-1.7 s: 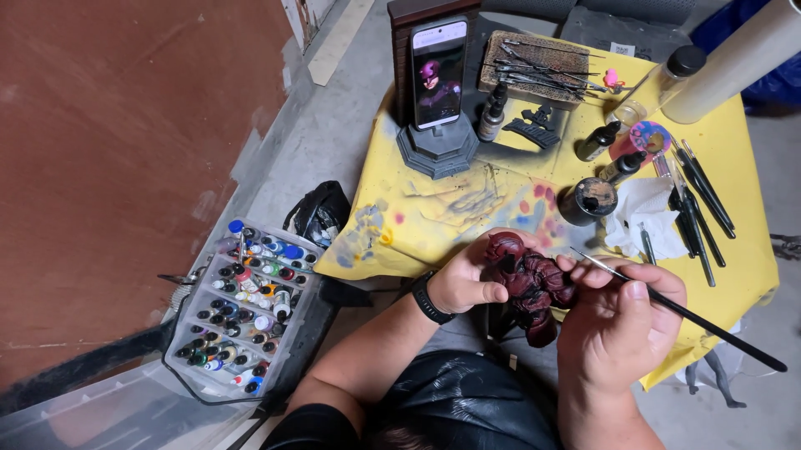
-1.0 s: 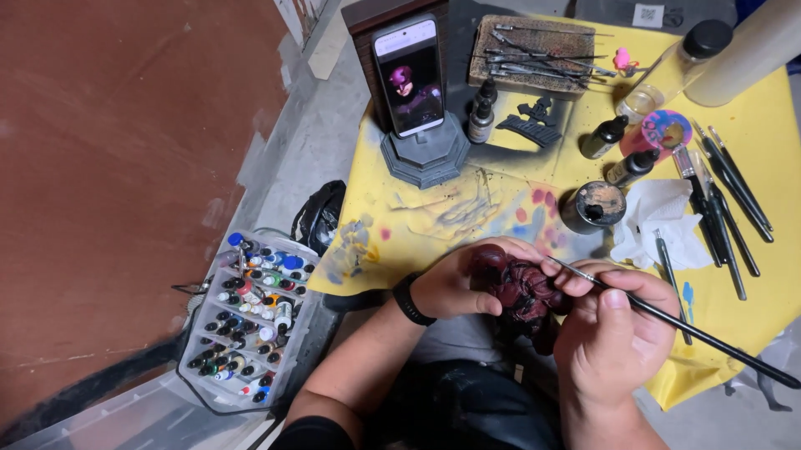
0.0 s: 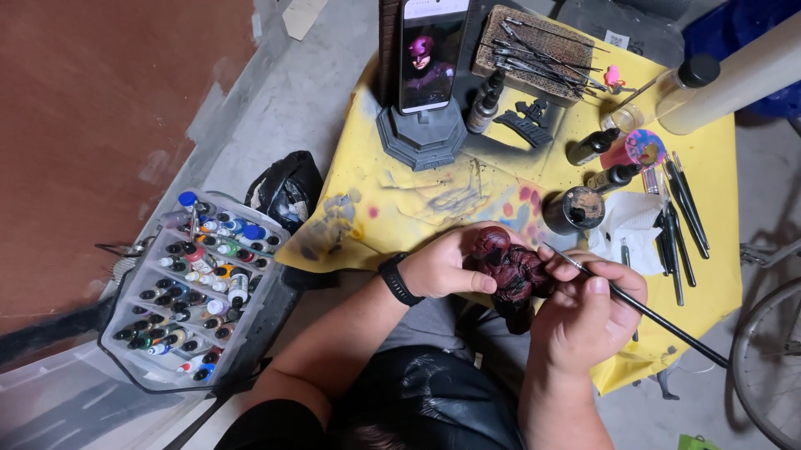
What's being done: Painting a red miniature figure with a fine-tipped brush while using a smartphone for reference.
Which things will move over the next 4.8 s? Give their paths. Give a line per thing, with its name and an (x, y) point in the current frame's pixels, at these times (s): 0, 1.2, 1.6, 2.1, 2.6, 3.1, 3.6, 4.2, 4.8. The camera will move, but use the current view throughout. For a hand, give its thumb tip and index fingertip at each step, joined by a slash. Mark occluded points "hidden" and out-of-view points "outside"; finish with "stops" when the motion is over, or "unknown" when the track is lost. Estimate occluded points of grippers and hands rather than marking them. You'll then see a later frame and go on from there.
dark red miniature figure: (511, 273) (500, 273) (500, 270) (501, 270) (506, 274) (389, 248) (368, 225) (370, 228) (370, 233)
long black fine-tipped paintbrush: (636, 304) (603, 344) (598, 337) (612, 336) (628, 335) (498, 226) (435, 140) (451, 169) (444, 173)
left hand: (501, 288)/(526, 248) (499, 298)/(521, 249) (500, 296)/(521, 247) (500, 295)/(521, 247) (499, 293)/(520, 249) (361, 258)/(393, 204) (337, 222)/(373, 180) (341, 225)/(379, 183) (345, 229)/(379, 185)
right hand: (597, 280)/(596, 271) (554, 307)/(552, 297) (563, 313)/(552, 296) (573, 309)/(560, 294) (587, 305)/(575, 288) (487, 186)/(494, 176) (421, 124)/(422, 113) (437, 150)/(441, 140) (423, 166)/(435, 151)

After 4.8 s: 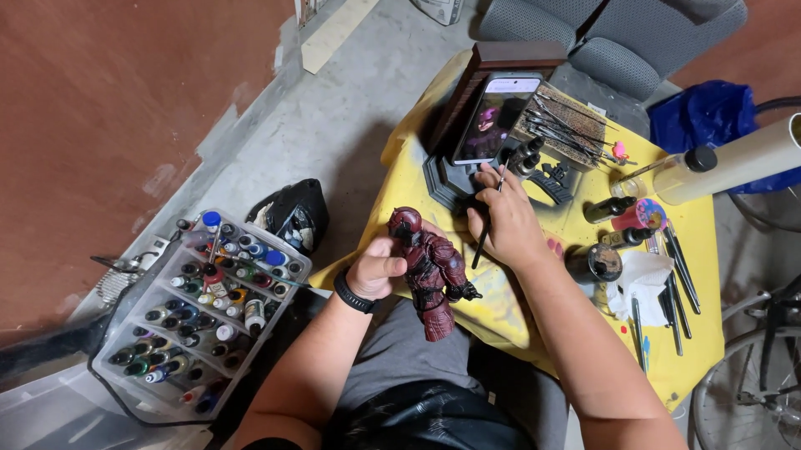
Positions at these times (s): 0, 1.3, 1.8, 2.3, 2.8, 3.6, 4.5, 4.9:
long black fine-tipped paintbrush: (488, 219) (494, 206) (508, 188) (501, 179) (497, 182) (502, 175) (536, 149) (515, 187)
left hand: (410, 264)/(436, 225) (419, 277)/(444, 237) stops
right hand: (469, 211)/(481, 198) (470, 198)/(484, 191) (483, 173)/(499, 167) (477, 164)/(493, 157) (474, 169)/(487, 161) (485, 160)/(494, 154) (523, 120)/(526, 130) (506, 160)/(509, 171)

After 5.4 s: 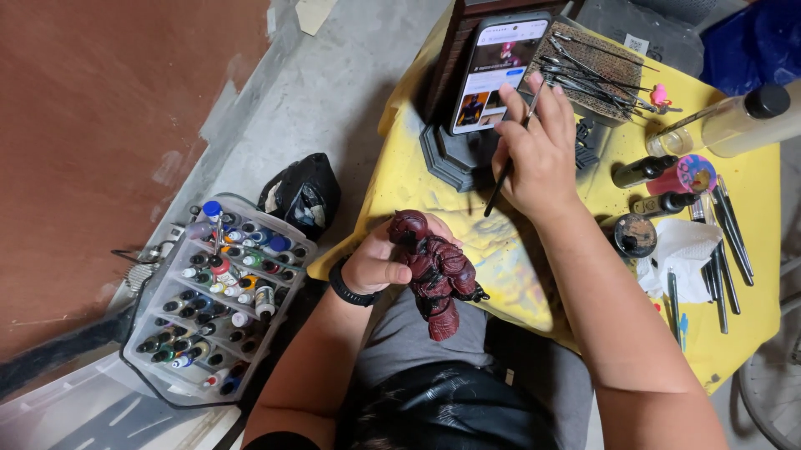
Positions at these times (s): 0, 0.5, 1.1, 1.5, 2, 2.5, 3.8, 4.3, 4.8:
long black fine-tipped paintbrush: (512, 153) (513, 163) (516, 163) (513, 157) (516, 165) (508, 168) (510, 161) (504, 138) (496, 143)
right hand: (508, 137)/(500, 128) (510, 147)/(502, 141) (512, 144)/(505, 139) (507, 142)/(501, 129) (510, 148)/(502, 141) (500, 151)/(492, 143) (487, 144)/(491, 129) (488, 123)/(490, 106) (479, 130)/(480, 115)

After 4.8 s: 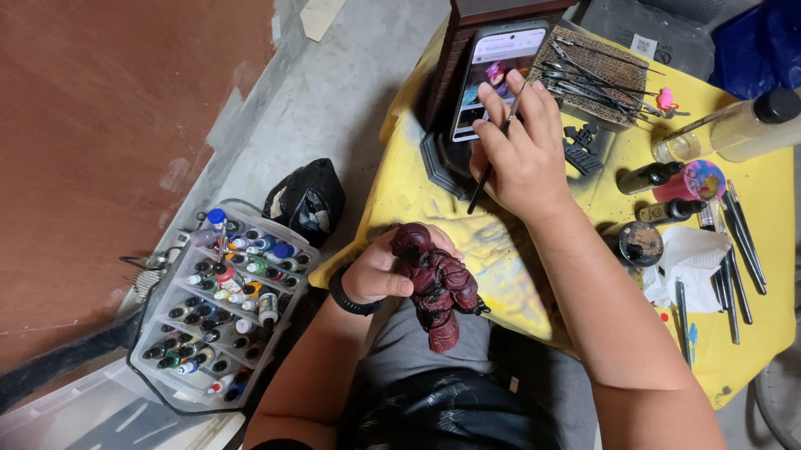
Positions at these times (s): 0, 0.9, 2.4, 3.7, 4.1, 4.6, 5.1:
dark red miniature figure: (437, 283) (438, 282) (525, 338) (532, 313) (537, 319) (535, 306) (529, 300)
long black fine-tipped paintbrush: (496, 153) (495, 166) (614, 403) (722, 298) (740, 317) (662, 365) (645, 351)
left hand: (413, 289)/(443, 248) (412, 289)/(445, 244) (509, 347)/(529, 292) (519, 322)/(536, 271) (522, 326)/(540, 287) (523, 314)/(534, 264) (525, 310)/(530, 253)
right hand: (478, 140)/(479, 125) (474, 155)/(474, 138) (565, 366)/(602, 367) (690, 268)/(676, 269) (710, 282)/(699, 283) (631, 327)/(632, 319) (592, 315)/(602, 308)

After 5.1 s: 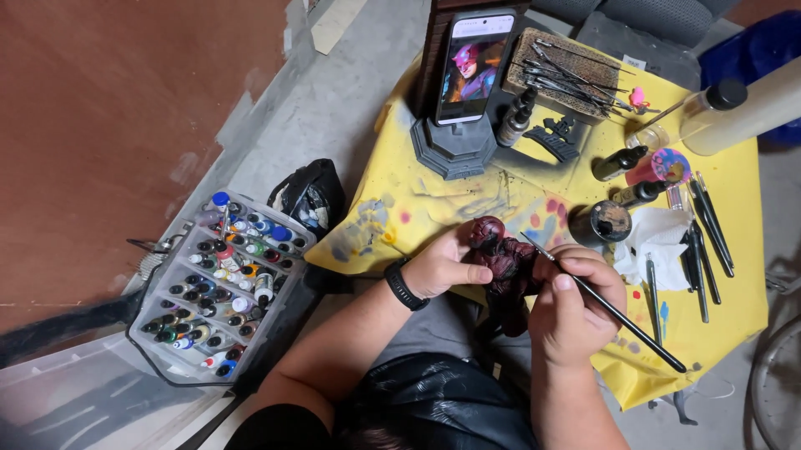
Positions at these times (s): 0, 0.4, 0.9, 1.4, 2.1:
long black fine-tipped paintbrush: (603, 302) (606, 309) (614, 308) (602, 323) (571, 328)
right hand: (557, 272)/(567, 267) (558, 280)/(567, 273) (567, 279)/(574, 274) (557, 282)/(567, 280) (536, 292)/(540, 286)

